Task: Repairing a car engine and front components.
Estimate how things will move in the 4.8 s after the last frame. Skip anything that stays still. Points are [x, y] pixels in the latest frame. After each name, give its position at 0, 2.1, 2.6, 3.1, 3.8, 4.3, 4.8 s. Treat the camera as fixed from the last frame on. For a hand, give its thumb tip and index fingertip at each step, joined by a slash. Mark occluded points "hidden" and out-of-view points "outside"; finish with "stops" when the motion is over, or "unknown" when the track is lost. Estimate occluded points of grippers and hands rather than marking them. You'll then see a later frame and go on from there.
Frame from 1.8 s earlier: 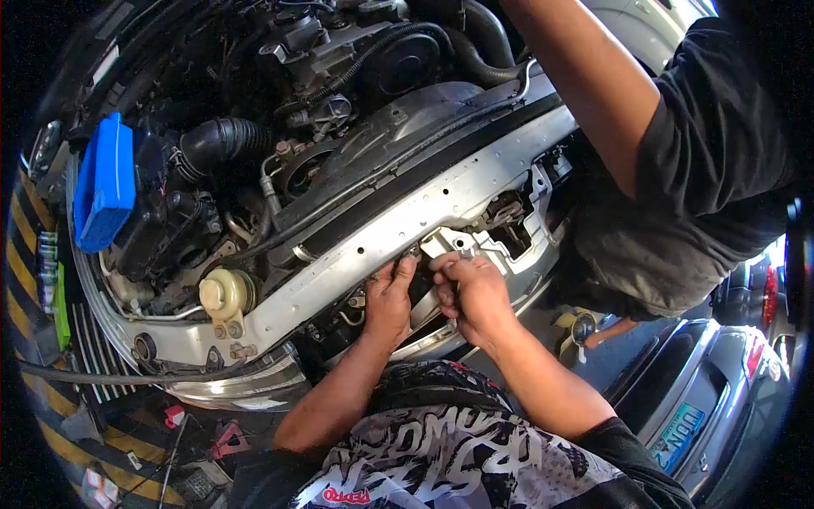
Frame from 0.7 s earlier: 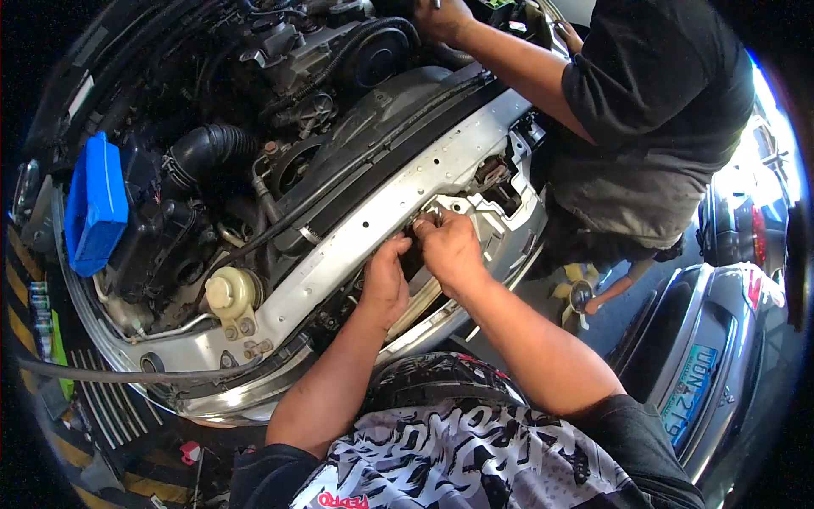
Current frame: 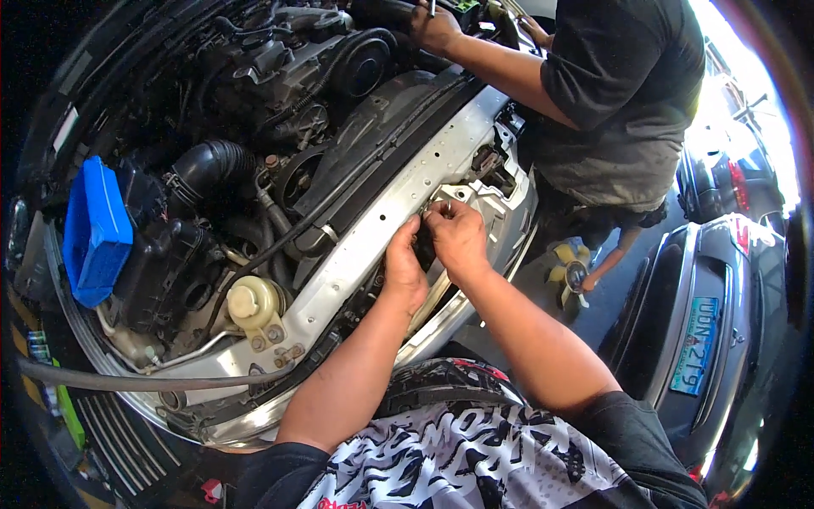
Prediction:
small silver wrench: [439, 209] [446, 212] [426, 234] [430, 233] [436, 220] [439, 205] [438, 204]
right hand: [430, 213]/[432, 214] [439, 222]/[443, 218] [423, 246]/[424, 237] [426, 234]/[432, 230] [431, 220]/[436, 213] [431, 211]/[435, 202] [437, 212]/[437, 202]

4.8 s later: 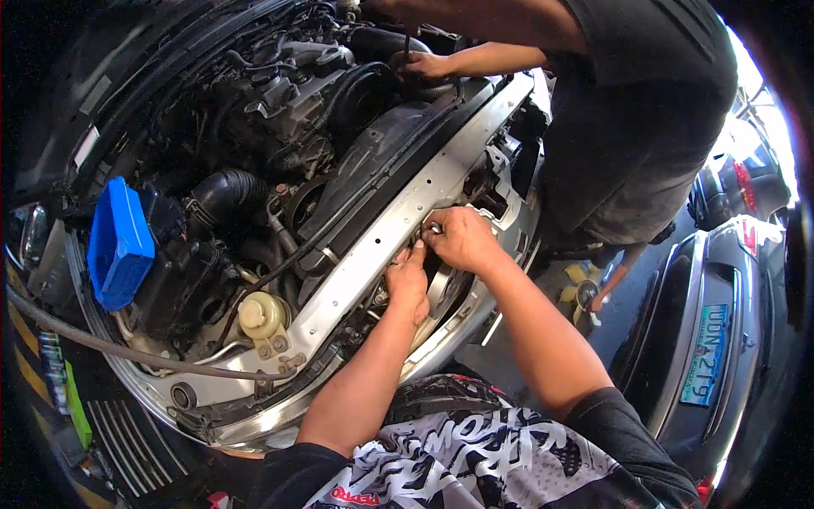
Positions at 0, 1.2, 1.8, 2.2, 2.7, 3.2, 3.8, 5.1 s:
small silver wrench: [434, 228] [435, 226] [435, 234] [436, 232] [436, 237] [439, 234] [450, 230] [442, 229]
left hand: [420, 238]/[418, 233] [422, 240]/[421, 234] [418, 244]/[420, 235] [417, 256]/[420, 241] [424, 253]/[430, 246] [425, 251]/[433, 244] [425, 243]/[440, 241] [423, 244]/[437, 241]

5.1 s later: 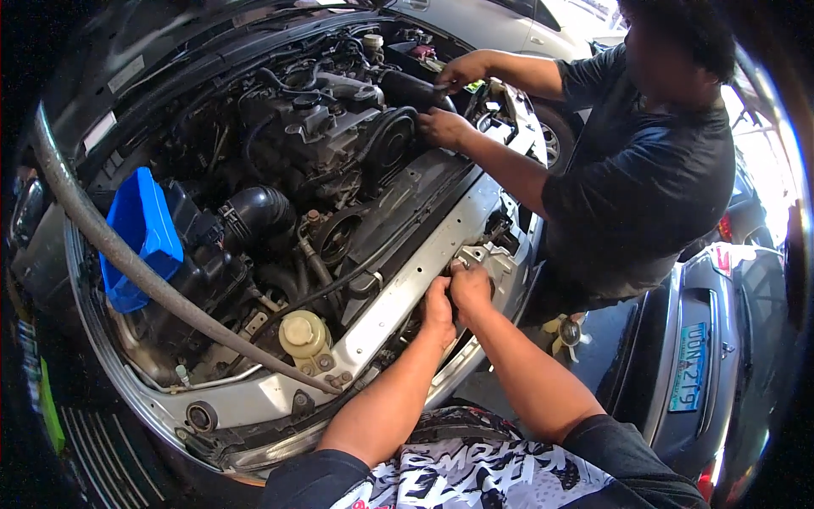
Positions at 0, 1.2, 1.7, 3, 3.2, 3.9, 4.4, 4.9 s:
small silver wrench: [460, 265] [461, 261] [458, 264] [489, 230] [498, 243] [493, 233] [491, 232] [491, 239]
left hand: [447, 276]/[457, 275] [446, 274]/[458, 271] [447, 276]/[456, 275] [446, 352]/[451, 355] [448, 372]/[453, 370] [442, 358]/[450, 359] [445, 357]/[453, 361] [452, 357]/[460, 365]
right hand: [454, 263]/[454, 268] [454, 262]/[458, 262] [455, 261]/[455, 264] [487, 234]/[476, 227] [491, 234]/[483, 225] [484, 239]/[476, 235] [482, 232]/[475, 231] [433, 139]/[433, 138]

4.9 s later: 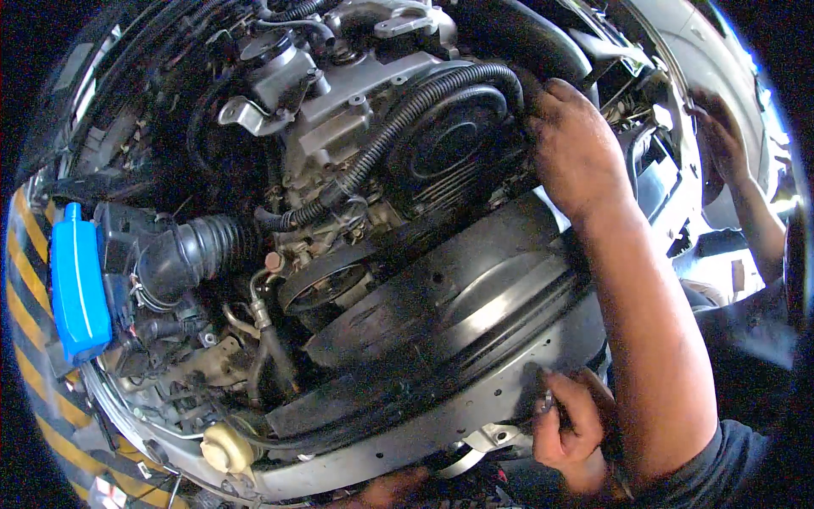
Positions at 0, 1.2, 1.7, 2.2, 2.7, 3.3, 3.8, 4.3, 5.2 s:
small silver wrench: [546, 402] [567, 386] [570, 357] [528, 454] [503, 493] [539, 497] [474, 472] [489, 422] [465, 451]
left hand: [429, 462]/[438, 464] [447, 457]/[455, 462] [450, 452]/[459, 440] [424, 423]/[444, 390] [418, 398]/[452, 371] [426, 412]/[461, 386] [425, 409]/[453, 384] [431, 412]/[461, 391] [453, 398]/[467, 389]
right hand: [540, 148]/[540, 141] [552, 397]/[556, 365] [561, 372]/[565, 347] [517, 465]/[510, 454] [500, 506]/[501, 489] [527, 505]/[528, 483] [463, 470]/[465, 457] [474, 428]/[474, 413] [453, 452]/[454, 443]

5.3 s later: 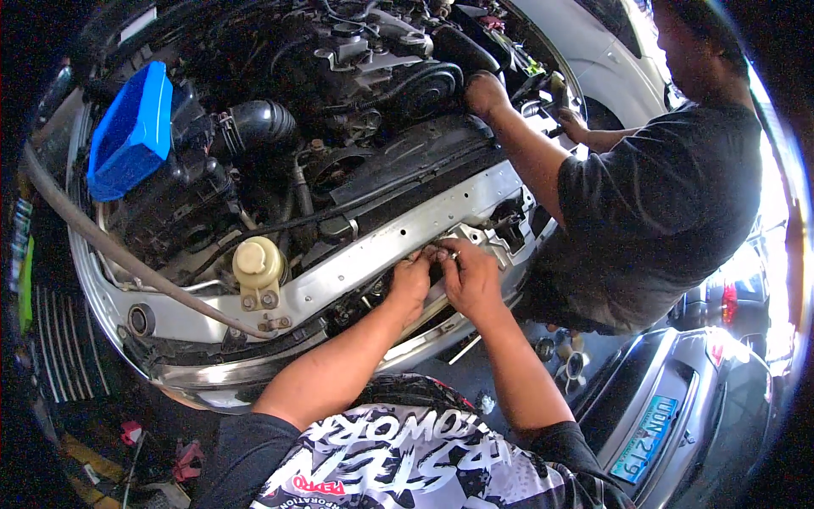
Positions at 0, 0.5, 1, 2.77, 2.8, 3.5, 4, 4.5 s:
small silver wrench: [444, 253] [472, 239] [466, 235] [456, 244] [453, 244] [441, 250] [465, 238] [461, 233]
right hand: [447, 250]/[445, 243] [466, 240]/[463, 239] [479, 225]/[472, 226] [458, 243]/[460, 235] [453, 245]/[454, 236] [442, 254]/[442, 241] [462, 240]/[463, 235] [475, 228]/[472, 228]

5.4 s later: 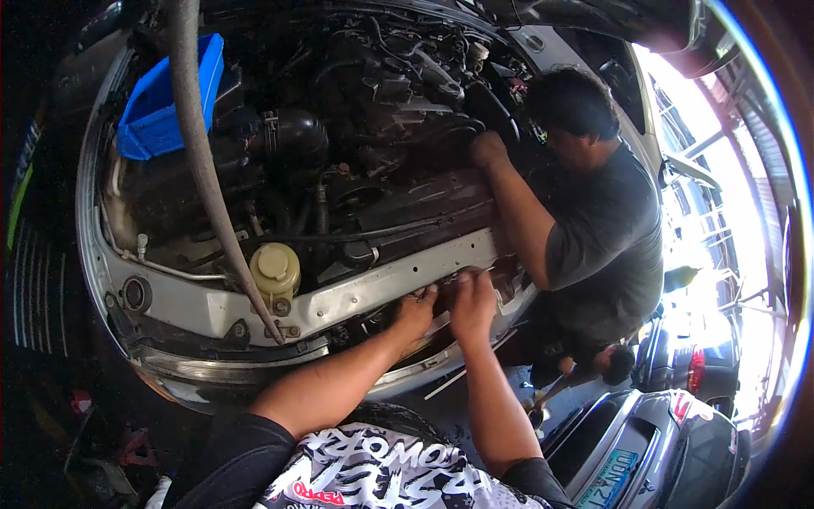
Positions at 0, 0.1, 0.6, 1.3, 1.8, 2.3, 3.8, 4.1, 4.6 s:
small silver wrench: [460, 276] [460, 279] [462, 274] [468, 261] [424, 275] [470, 285] [439, 274] [406, 272] [421, 258]
left hand: [435, 285]/[435, 281] [435, 283]/[434, 279] [434, 283]/[435, 281] [416, 281]/[415, 279] [412, 283]/[412, 284] [419, 287]/[422, 287] [422, 290]/[426, 286] [407, 293]/[412, 285] [419, 289]/[418, 281]
right hand: [462, 279]/[460, 276] [474, 273]/[468, 274] [466, 273]/[461, 273] [461, 264]/[462, 268] [424, 293]/[432, 286] [464, 286]/[463, 281] [436, 286]/[440, 281] [411, 289]/[418, 281] [427, 270]/[429, 268]

